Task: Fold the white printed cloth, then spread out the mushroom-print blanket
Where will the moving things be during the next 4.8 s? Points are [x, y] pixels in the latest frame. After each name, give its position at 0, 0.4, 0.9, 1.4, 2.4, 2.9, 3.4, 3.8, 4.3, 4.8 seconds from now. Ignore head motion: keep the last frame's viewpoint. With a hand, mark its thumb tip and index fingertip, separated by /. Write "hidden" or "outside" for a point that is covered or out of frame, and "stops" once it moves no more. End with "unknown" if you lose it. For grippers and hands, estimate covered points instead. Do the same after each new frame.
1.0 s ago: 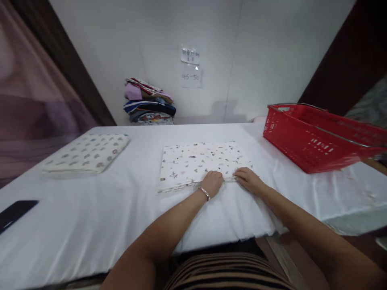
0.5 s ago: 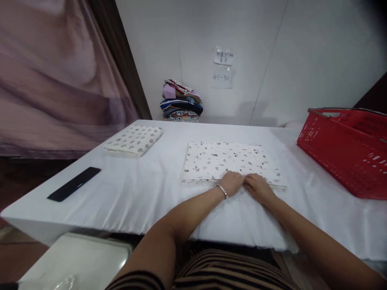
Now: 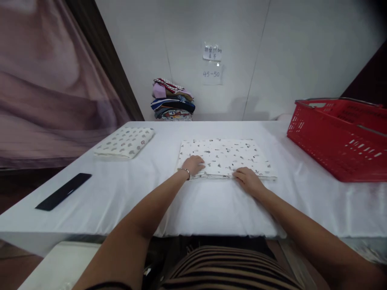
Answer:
white printed cloth: [223, 157] [222, 156] [222, 158] [221, 157] [212, 162] [214, 163] [215, 164] [214, 163] [215, 161] [213, 159]
left hand: [204, 166]/[204, 164] [205, 168]/[206, 163] [193, 165]/[193, 159] [200, 167]/[197, 160] [198, 147]/[194, 142] unknown
right hand: [236, 177]/[232, 175] [237, 177]/[232, 176] [235, 176]/[229, 174] [217, 179]/[214, 167] [210, 145]/[213, 140] unknown

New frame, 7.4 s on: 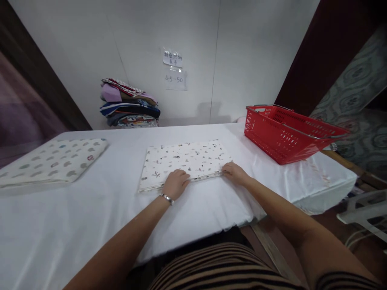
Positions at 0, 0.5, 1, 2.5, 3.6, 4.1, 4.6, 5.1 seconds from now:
white printed cloth: [186, 161] [186, 161] [186, 161] [185, 162] [190, 163] [189, 163] [193, 164] [194, 164]
left hand: [189, 180]/[190, 178] [195, 178]/[195, 178] [199, 178]/[198, 178] [202, 178]/[203, 178] [202, 180]/[203, 180] [179, 186]/[182, 184] [131, 194]/[134, 192] [143, 196]/[141, 197]
right hand: [224, 173]/[221, 173] [223, 173]/[221, 173] [224, 172]/[222, 173] [229, 174]/[223, 171] [234, 167]/[238, 171] [221, 170]/[220, 164] [205, 183]/[199, 175] [156, 189]/[154, 191]

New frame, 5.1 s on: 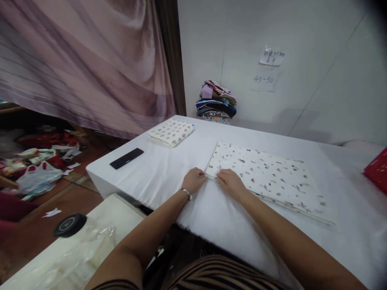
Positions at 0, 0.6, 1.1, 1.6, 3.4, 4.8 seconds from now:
white printed cloth: [263, 175] [261, 173] [262, 173] [258, 170] [255, 169] [247, 177]
left hand: [206, 178]/[204, 177] [205, 176]/[205, 178] [209, 169]/[205, 174] [208, 170]/[205, 170] [226, 172]/[224, 162] [222, 145]/[223, 144]
right hand: [218, 178]/[215, 179] [211, 174]/[211, 177] [211, 179]/[208, 177] [229, 185]/[230, 175] [301, 190]/[301, 184] [293, 164]/[289, 160]

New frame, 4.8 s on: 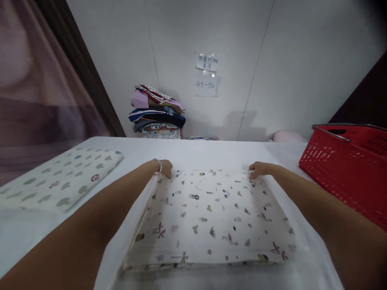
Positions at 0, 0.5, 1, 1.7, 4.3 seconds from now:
white printed cloth: [210, 213] [211, 211] [209, 138] [206, 226] [245, 232]
right hand: [252, 178]/[248, 173] [258, 173]/[253, 169] [284, 120]/[282, 118] [296, 265]/[279, 258] unknown

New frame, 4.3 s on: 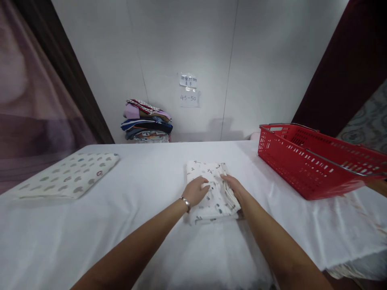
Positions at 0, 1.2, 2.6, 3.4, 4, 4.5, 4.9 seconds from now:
left hand: [210, 186]/[210, 184] [205, 190]/[206, 184] [199, 186]/[199, 180] [204, 198]/[205, 190] [205, 219]/[209, 207] [197, 223]/[203, 218] [210, 200]/[211, 190]

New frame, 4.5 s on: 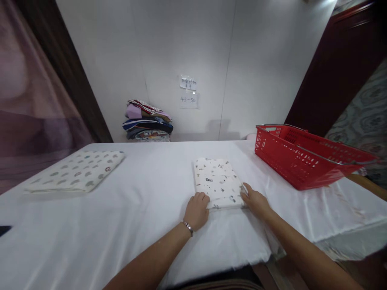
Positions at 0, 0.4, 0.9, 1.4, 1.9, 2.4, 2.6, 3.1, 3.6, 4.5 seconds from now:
white printed cloth: [218, 182] [217, 182] [216, 185] [217, 188] [218, 186] [220, 185] [218, 183] [194, 182] stops
left hand: [204, 209]/[209, 205] [215, 190]/[215, 182] [212, 171]/[211, 166] [208, 167]/[205, 161] [199, 161]/[193, 159] unknown
right hand: [244, 193]/[244, 184] [224, 186]/[224, 176] [216, 174]/[218, 165] [215, 168]/[218, 162] [229, 173]/[234, 165] [236, 183]/[240, 178] [236, 183]/[238, 178] [219, 195]/[217, 184] [215, 172]/[217, 172] [231, 192]/[226, 188]

